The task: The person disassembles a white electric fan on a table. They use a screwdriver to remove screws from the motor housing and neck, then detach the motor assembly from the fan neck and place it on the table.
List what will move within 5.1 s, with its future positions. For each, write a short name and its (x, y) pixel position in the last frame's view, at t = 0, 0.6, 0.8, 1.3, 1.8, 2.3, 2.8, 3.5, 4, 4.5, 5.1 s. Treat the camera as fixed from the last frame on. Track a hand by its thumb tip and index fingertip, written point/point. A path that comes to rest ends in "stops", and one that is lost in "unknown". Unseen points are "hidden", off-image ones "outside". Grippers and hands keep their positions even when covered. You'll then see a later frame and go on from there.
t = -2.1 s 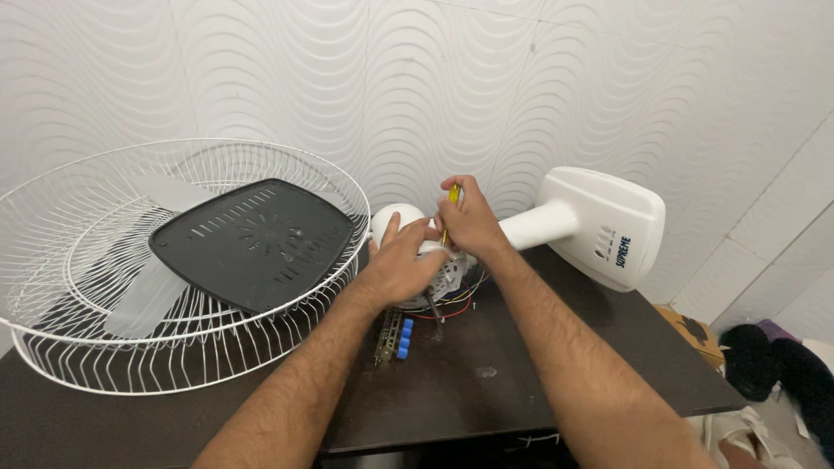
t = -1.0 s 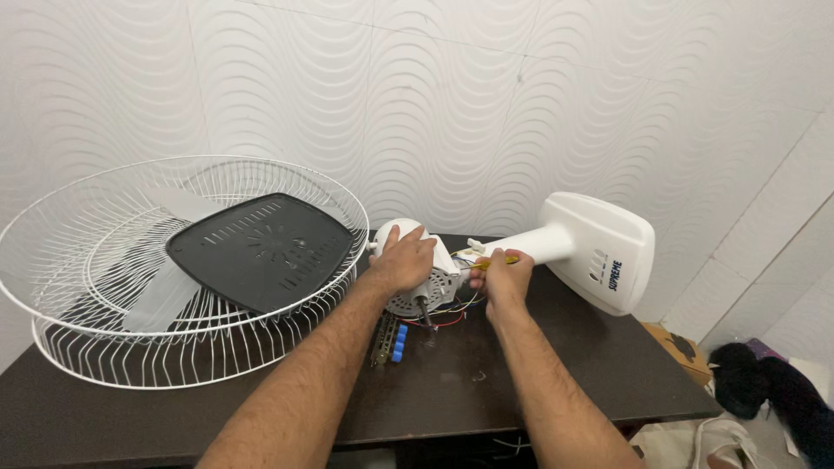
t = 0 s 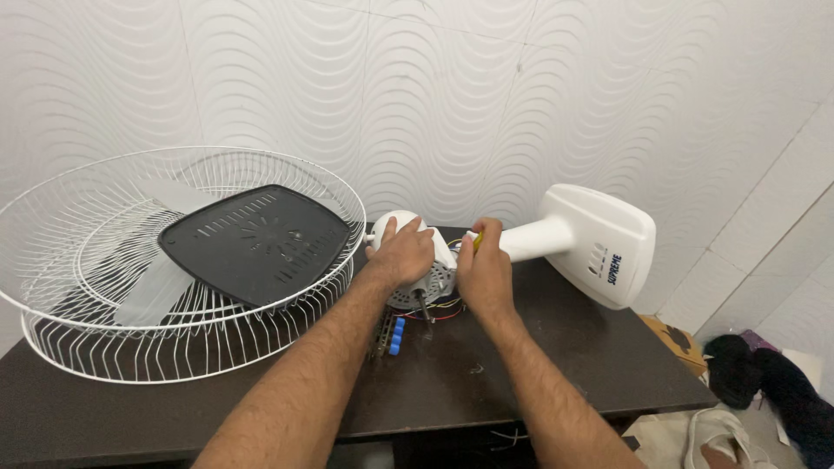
yellow-handled screwdriver: (476, 242) (505, 286) (517, 283) (481, 284) (478, 286) (479, 282) (479, 286) (475, 291) stops
left hand: (425, 241)/(433, 230) (422, 248)/(415, 230) (403, 282)/(390, 251) (401, 289)/(379, 282) (408, 283)/(387, 282) (415, 286)/(388, 283) (408, 277)/(384, 280) (427, 319)/(398, 228) (424, 303)/(408, 228) (427, 299)/(412, 226) (416, 301)/(412, 227)
right hand: (467, 239)/(481, 226) (509, 271)/(523, 259) (523, 266)/(539, 258) (453, 285)/(459, 285) (452, 284)/(451, 279) (456, 276)/(452, 275) (462, 273)/(462, 290) (449, 282)/(458, 279) (450, 284)/(461, 280) (449, 285)/(451, 285) (451, 285)/(452, 290)

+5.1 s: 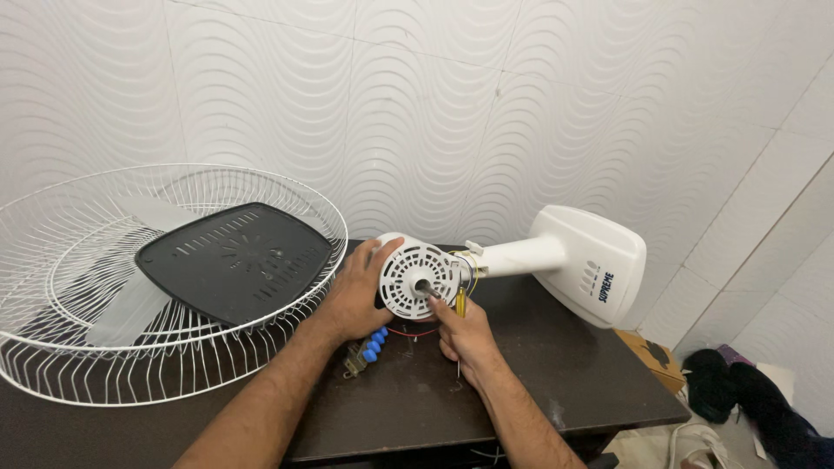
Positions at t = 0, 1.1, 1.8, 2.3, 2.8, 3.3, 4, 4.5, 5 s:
yellow-handled screwdriver: (461, 307) (454, 317) (427, 278) (421, 291) (439, 293) (439, 306) (445, 293) (500, 280) (472, 316)
white fan body with motor and base: (506, 259) (496, 260) (493, 255) (507, 268) (509, 269) (509, 268) (517, 268) (529, 265) (515, 262)
left hand: (398, 314)/(395, 241) (405, 315)/(371, 288) (401, 252)/(408, 248) (412, 258)/(414, 246) (417, 281)/(421, 258) (403, 295)/(417, 259) (402, 267)/(419, 251) (405, 249)/(412, 238) (398, 237)/(405, 227)
right hand: (433, 298)/(434, 303) (424, 311)/(427, 313) (409, 293)/(412, 272) (408, 309)/(418, 290) (431, 296)/(430, 280) (422, 313)/(431, 299) (423, 294)/(435, 290) (485, 259)/(485, 259) (460, 308)/(458, 313)

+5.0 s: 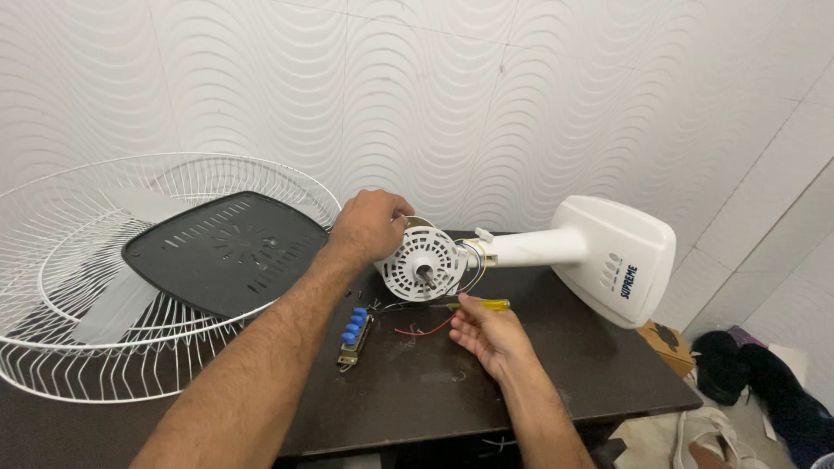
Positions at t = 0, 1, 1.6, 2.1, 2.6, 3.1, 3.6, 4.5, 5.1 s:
yellow-handled screwdriver: (480, 305) (452, 299) (480, 297) (480, 295) (433, 298) (374, 302) (373, 292) (401, 274) (398, 262)
white fan body with motor and base: (524, 249) (526, 249) (526, 255) (522, 256) (519, 257) (522, 257) (521, 257) (519, 248) (510, 236)
left hand: (401, 225)/(409, 214) (398, 221)/(392, 223) (402, 284)/(376, 273) (406, 307)/(382, 298) (362, 292)/(375, 289) (380, 243)/(400, 260) (371, 307)/(374, 303) (444, 285)/(411, 245) (429, 279)/(410, 239)
right hand: (467, 297)/(464, 302) (450, 286)/(432, 294) (465, 287)/(455, 285) (473, 274)/(466, 289) (491, 282)/(481, 303) (397, 317)/(404, 294) (409, 281)/(422, 286) (455, 273)/(468, 292) (444, 275)/(454, 260)

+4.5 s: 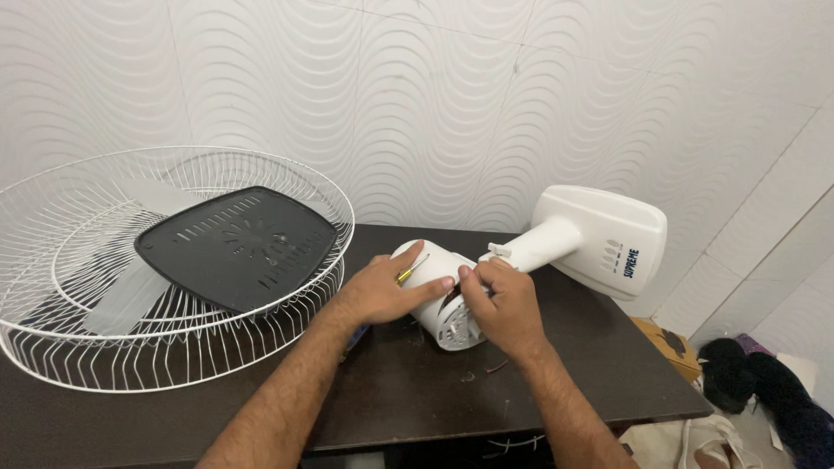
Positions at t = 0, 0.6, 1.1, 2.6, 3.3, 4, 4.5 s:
yellow-handled screwdriver: (409, 271) (406, 260) (417, 266) (440, 251) (438, 258) (435, 272) (436, 275)
white fan body with motor and base: (526, 249) (518, 236) (510, 235) (538, 237) (544, 243) stops
left hand: (451, 283)/(419, 243) (436, 277)/(418, 237) (455, 313)/(422, 241) (464, 309)/(441, 218) (468, 309)/(443, 216) (472, 309)/(444, 222) (469, 315)/(441, 228)
right hand: (462, 271)/(475, 290) (451, 273)/(462, 259) (504, 252)/(487, 260) (488, 227)/(499, 244) (491, 228)/(510, 250) (491, 232)/(502, 247) (492, 233)/(503, 247)

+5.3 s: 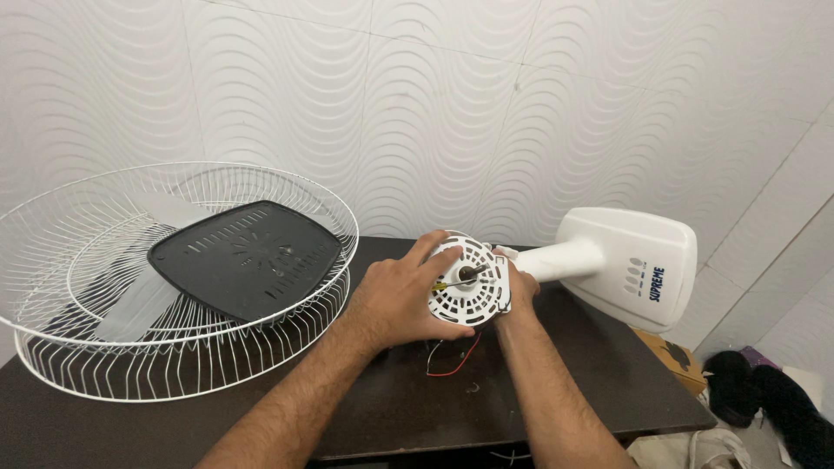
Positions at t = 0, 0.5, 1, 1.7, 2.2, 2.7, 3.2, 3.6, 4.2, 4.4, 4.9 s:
yellow-handled screwdriver: (447, 283) (445, 282) (440, 294) (454, 303) (459, 340) (450, 358) (428, 290) (422, 270) stops
white fan body with motor and base: (543, 263) (547, 267) (550, 266) (547, 266) (534, 273) (533, 273) (526, 265) (525, 279) (524, 282) (526, 287) (538, 294)
left hand: (466, 338)/(456, 246) (457, 342)/(462, 251) (473, 330)/(442, 247) (460, 355)/(467, 237) (438, 352)/(451, 270) (451, 358)/(458, 305) (437, 296)/(438, 279) (441, 292)/(432, 280) stops
right hand: (498, 250)/(502, 259) (502, 254)/(497, 258) (505, 251)/(506, 261) (498, 254)/(498, 264) (485, 262)/(501, 288) (488, 267)/(486, 272) (490, 277)/(497, 282) (446, 327)/(455, 321) (435, 325)/(459, 312) (431, 338)/(457, 327) (423, 350)/(452, 346)

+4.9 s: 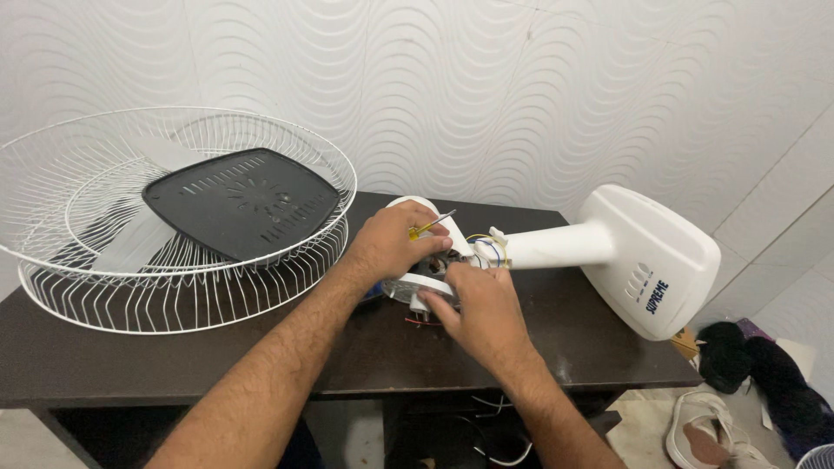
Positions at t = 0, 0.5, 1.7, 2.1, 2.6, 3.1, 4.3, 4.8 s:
yellow-handled screwdriver: (427, 227) (407, 252) (395, 244) (443, 274) (499, 273) (485, 280) (522, 223) (503, 259)
white fan body with motor and base: (541, 248) (540, 249) (540, 249) (540, 249) (553, 238) (545, 244) (556, 222) (544, 233)
left hand: (449, 245)/(442, 235) (425, 247)/(418, 242) (386, 254)/(396, 261) (436, 265)/(444, 248) (425, 284)/(417, 248) (405, 278)/(397, 251) (413, 194)/(405, 205) (400, 193)/(407, 185)
right hand: (424, 298)/(452, 296) (504, 263)/(501, 268) (496, 277)/(496, 276) (438, 290)/(446, 264) (473, 270)/(487, 269) (461, 273)/(464, 283) (495, 212)/(493, 230) (494, 224)/(481, 245)

